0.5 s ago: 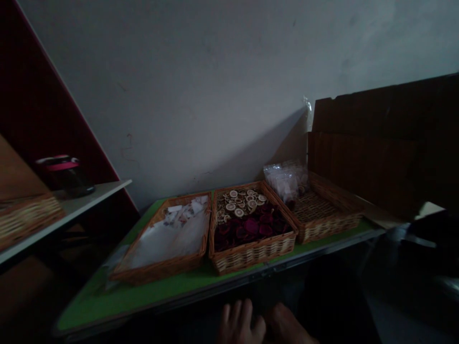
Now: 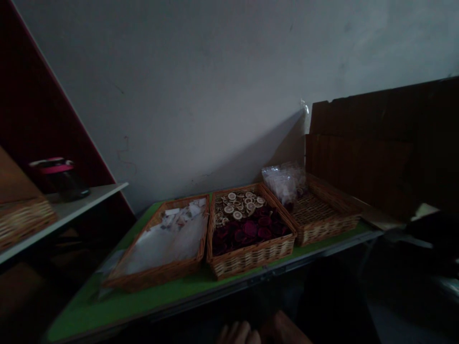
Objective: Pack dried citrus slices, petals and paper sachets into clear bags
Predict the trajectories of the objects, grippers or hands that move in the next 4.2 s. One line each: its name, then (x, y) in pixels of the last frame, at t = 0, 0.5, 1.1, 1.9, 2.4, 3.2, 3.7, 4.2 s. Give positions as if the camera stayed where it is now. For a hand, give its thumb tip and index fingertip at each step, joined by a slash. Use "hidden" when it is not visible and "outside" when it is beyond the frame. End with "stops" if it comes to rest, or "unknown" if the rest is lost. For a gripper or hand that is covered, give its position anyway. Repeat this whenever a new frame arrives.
clear plastic zip bag: (259, 328) outside outside (257, 322) (252, 317) hidden hidden (243, 306)
right hand: outside outside outside/(269, 339) outside outside (251, 205)/(249, 208) (251, 235)/(244, 225) (255, 225)/(256, 223)

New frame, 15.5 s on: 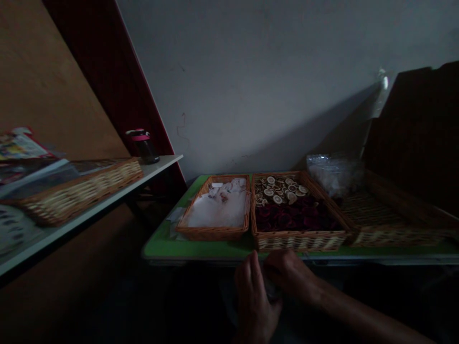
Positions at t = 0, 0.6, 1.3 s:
clear plastic zip bag: (231, 298) (287, 279) (312, 293)
white paper sachet: (261, 248) (289, 279) (315, 292)
left hand: (265, 288)/(255, 255) (283, 280)/(271, 243) (307, 269)/(299, 265)
right hand: (270, 271)/(268, 278) (291, 279)/(292, 282) (312, 260)/(307, 256)

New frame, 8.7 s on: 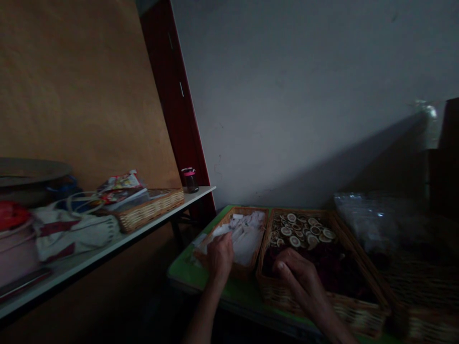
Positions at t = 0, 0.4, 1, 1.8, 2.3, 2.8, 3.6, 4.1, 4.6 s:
clear plastic zip bag: (212, 245) (258, 266) (265, 283) (250, 307) (248, 332) outside outside (254, 323) (256, 327)
left hand: (228, 238)/(233, 235) (257, 274)/(261, 274) (258, 300)/(260, 287) unknown
right hand: (279, 264)/(281, 281) (264, 272)/(254, 273) (271, 275)/(275, 292) (257, 334)/(265, 335) outside (248, 343)/outside outside/(255, 328) outside outside

